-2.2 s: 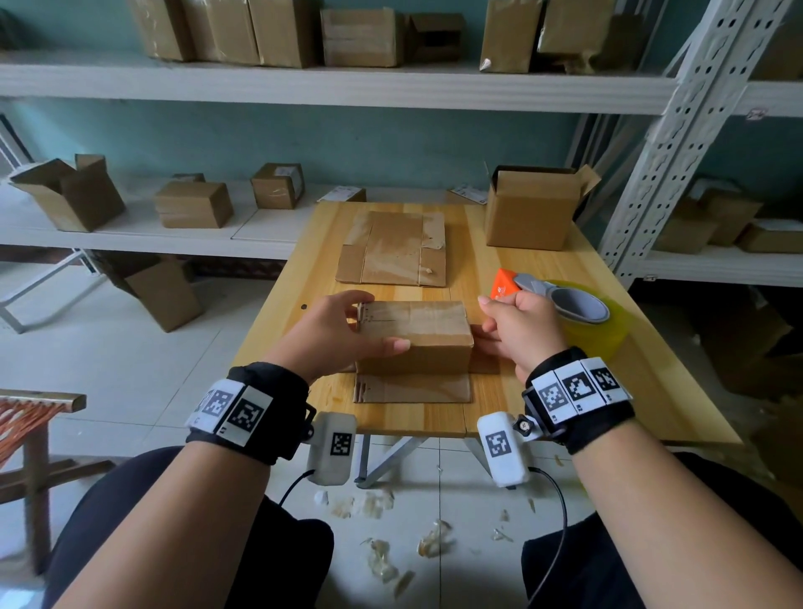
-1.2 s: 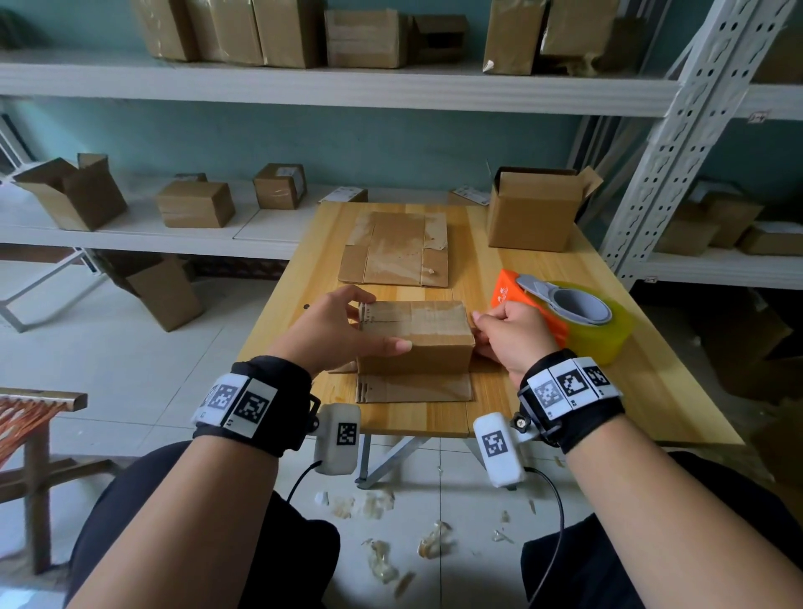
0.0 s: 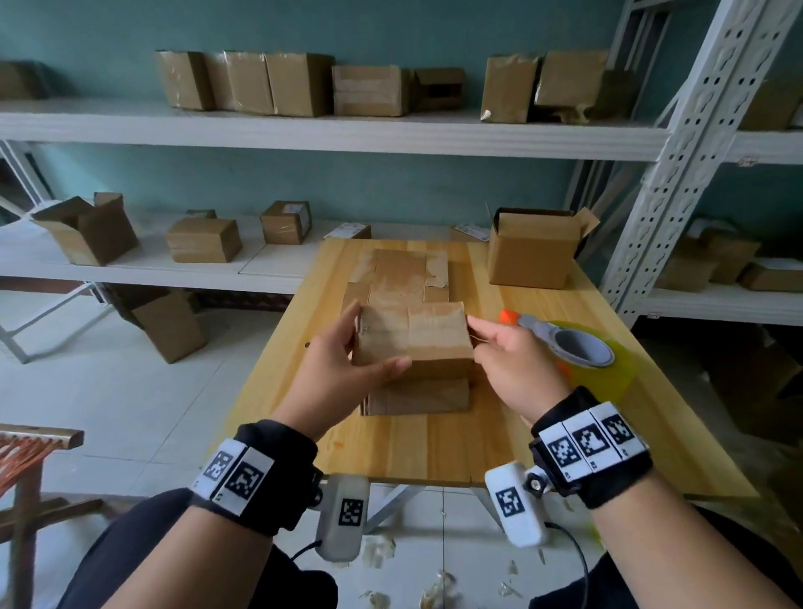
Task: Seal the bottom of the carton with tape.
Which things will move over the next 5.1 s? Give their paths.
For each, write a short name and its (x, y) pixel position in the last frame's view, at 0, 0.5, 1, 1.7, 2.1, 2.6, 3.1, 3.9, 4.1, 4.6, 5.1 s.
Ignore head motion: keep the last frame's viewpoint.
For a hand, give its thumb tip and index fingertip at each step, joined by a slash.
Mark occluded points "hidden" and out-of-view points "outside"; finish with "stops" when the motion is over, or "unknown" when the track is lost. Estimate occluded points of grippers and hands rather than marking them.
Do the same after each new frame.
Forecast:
small brown cardboard carton: (414, 352) (413, 313) (422, 299) (424, 364) (422, 362) (439, 387) (431, 384) (426, 379) (427, 380) (425, 356) (449, 311)
left hand: (410, 359)/(373, 298) (412, 326)/(386, 288) (402, 306)/(363, 259) (368, 305)/(366, 330) (371, 307)/(368, 331) (398, 338)/(385, 335) (392, 340)/(384, 365) (414, 329)/(374, 350) (396, 329)/(377, 365) (412, 317)/(368, 296) (440, 297)/(392, 269)
right hand: (478, 343)/(465, 306) (451, 334)/(467, 293) (494, 292)/(494, 283) (478, 321)/(473, 314) (473, 317)/(468, 311) (484, 344)/(475, 352) (477, 346)/(478, 350) (447, 338)/(472, 330) (455, 331)/(475, 349) (475, 325)/(482, 368) (470, 302)/(483, 296)

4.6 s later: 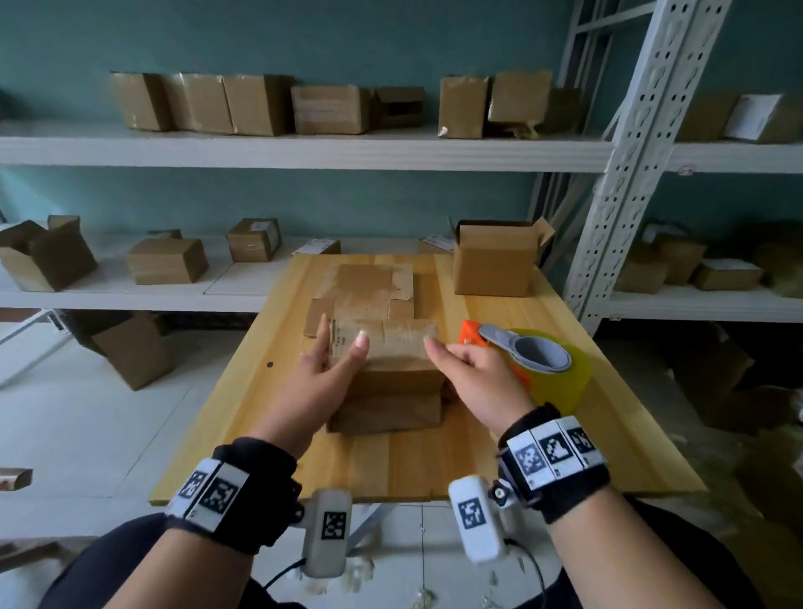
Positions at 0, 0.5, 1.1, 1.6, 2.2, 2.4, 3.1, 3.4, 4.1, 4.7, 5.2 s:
small brown cardboard carton: (385, 370) (407, 323) (397, 336) (393, 340) (403, 335) (399, 338) (412, 336) (396, 330) (371, 324) (376, 312) (368, 328)
left hand: (368, 331)/(328, 312) (394, 311)/(350, 285) (327, 308)/(359, 315) (348, 310)/(344, 310) (386, 325)/(354, 296) (376, 326)/(348, 311) (359, 320)/(367, 330) (344, 314)/(355, 323) (391, 325)/(344, 313) (382, 312)/(308, 285) (324, 294)/(355, 324)
right hand: (432, 336)/(442, 379) (426, 314)/(441, 307) (453, 313)/(437, 326) (442, 326)/(434, 333) (424, 335)/(440, 335) (430, 325)/(452, 309) (466, 313)/(475, 298) (456, 319)/(466, 304) (391, 379)/(399, 331) (394, 377)/(404, 332) (368, 370)/(365, 334)

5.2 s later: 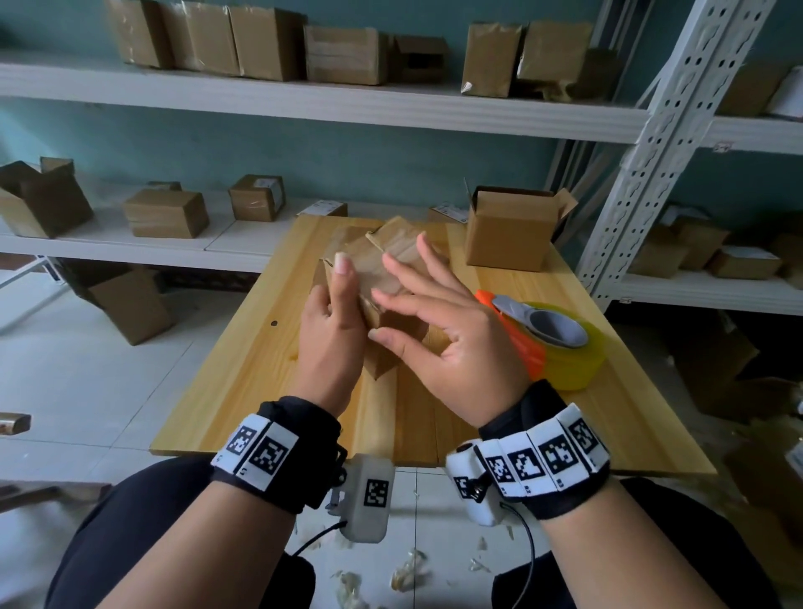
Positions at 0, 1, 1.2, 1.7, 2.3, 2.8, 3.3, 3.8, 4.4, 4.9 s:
small brown cardboard carton: (383, 289) (417, 295) (417, 299) (418, 302) (400, 301) (423, 281) (426, 282) (423, 284) (421, 284) (413, 288)
left hand: (339, 247)/(366, 286) (371, 282)/(357, 252) (367, 289)/(359, 264) (357, 277)/(362, 282) (387, 279)/(343, 267) (364, 263)/(356, 254) (365, 254)/(369, 258) (361, 253)/(366, 274) (411, 275)/(369, 265) (382, 266)/(360, 243)
right hand: (381, 333)/(380, 294) (456, 289)/(458, 302) (477, 294)/(467, 307) (475, 294)/(478, 294) (453, 290)/(459, 306) (480, 259)/(486, 272) (480, 263)/(488, 273) (483, 261)/(478, 280) (439, 277)/(475, 278) (457, 279)/(472, 302)

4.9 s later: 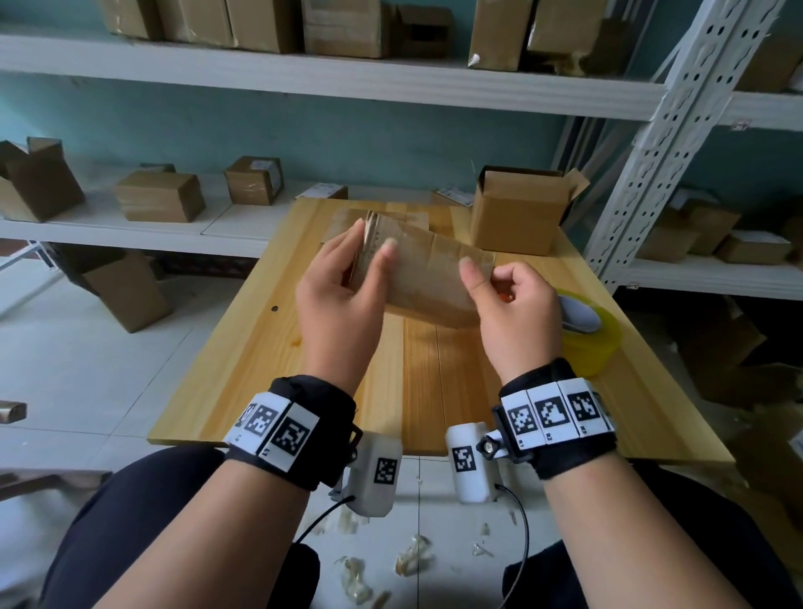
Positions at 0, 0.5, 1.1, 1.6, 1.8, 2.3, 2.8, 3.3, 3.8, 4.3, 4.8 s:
small brown cardboard carton: (422, 270) (414, 262) (427, 262) (432, 269) (432, 270) (445, 273) (456, 265) (399, 272) (454, 250) (412, 246) (455, 259)
left hand: (389, 247)/(365, 223) (357, 236)/(352, 218) (396, 254)/(379, 240) (414, 275)/(404, 263) (413, 273)/(402, 263) (419, 275)/(408, 267) (406, 270)/(396, 253) (424, 274)/(350, 241) (389, 267)/(384, 229) (423, 273)/(336, 220) (378, 264)/(383, 231)
right hand: (469, 261)/(483, 286) (464, 263)/(477, 268) (469, 259)/(497, 246) (460, 272)/(496, 252) (459, 275)/(496, 257) (455, 274)/(506, 259) (448, 279)/(516, 258) (450, 288)/(459, 272) (433, 284)/(510, 269) (469, 278)/(476, 263) (441, 276)/(511, 266)

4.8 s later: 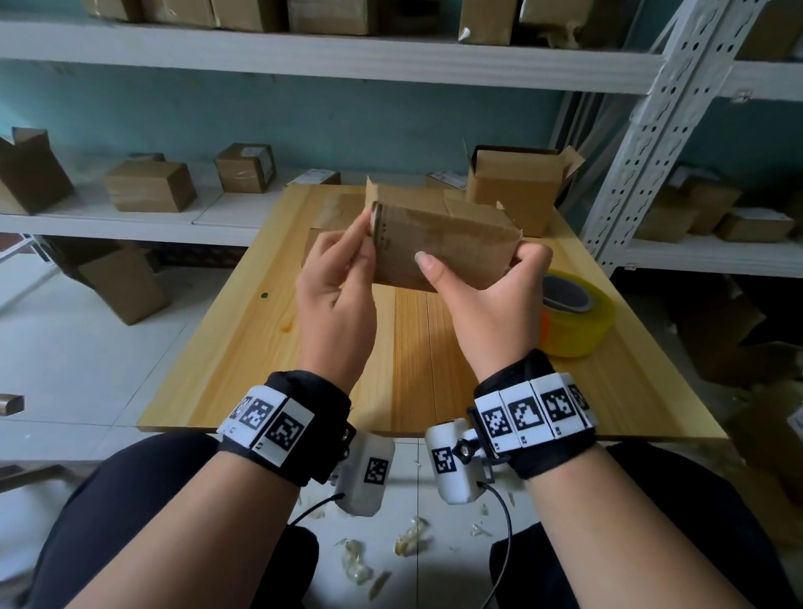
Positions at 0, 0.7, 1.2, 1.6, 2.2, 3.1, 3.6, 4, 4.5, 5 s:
small brown cardboard carton: (442, 239) (437, 248) (423, 258) (411, 253) (420, 258) (361, 245) (364, 219) (397, 215) (397, 273) (394, 241)
left hand: (363, 246)/(367, 212) (370, 258)/(370, 218) (369, 260)/(364, 225) (394, 244)/(355, 224) (395, 253)/(365, 259) (354, 248)/(380, 254) (285, 197)/(307, 222) (380, 247)/(335, 203) (317, 221)/(331, 266) (310, 218)/(329, 240)
right hand: (427, 256)/(500, 245) (450, 257)/(495, 248) (456, 264)/(486, 253) (442, 250)/(459, 284) (448, 253)/(468, 252) (395, 276)/(379, 243) (440, 257)/(448, 210) (461, 274)/(444, 252) (459, 245)/(476, 320) (461, 236)/(446, 271)

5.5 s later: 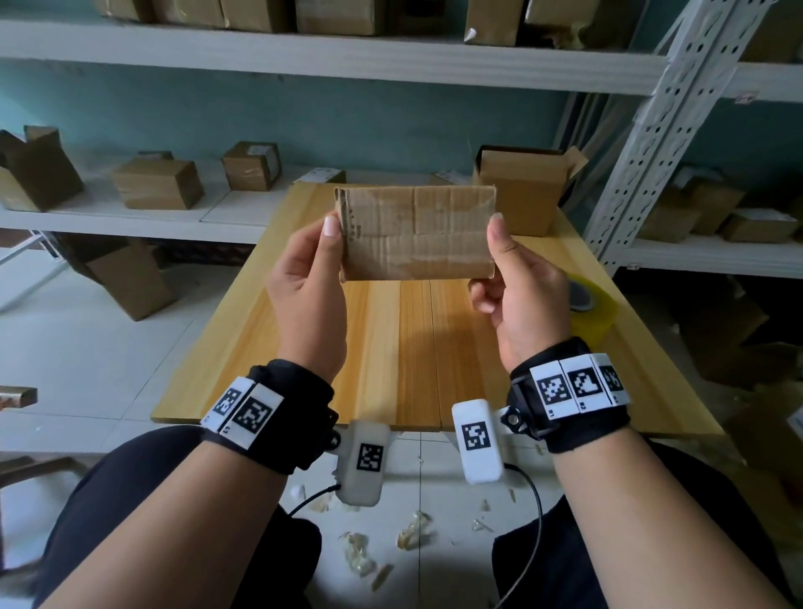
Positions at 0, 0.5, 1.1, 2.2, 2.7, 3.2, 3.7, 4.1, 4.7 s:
small brown cardboard carton: (418, 232) (423, 228) (418, 228) (421, 272) (414, 296) (411, 273) (416, 258) (412, 255) (401, 216)
left hand: (327, 226)/(344, 225) (333, 229)/(356, 234) (327, 221)/(346, 245) (359, 251)/(351, 277) (371, 267)/(358, 314) (351, 239)/(349, 293) (347, 231)/(342, 283) (345, 215)/(327, 273) (376, 227)/(344, 220)
right hand: (494, 221)/(474, 243) (505, 220)/(484, 227) (498, 223)/(482, 233) (476, 254)/(482, 285) (460, 270)/(476, 320) (469, 251)/(486, 297) (482, 241)/(497, 286) (477, 229)/(499, 273) (463, 240)/(488, 239)

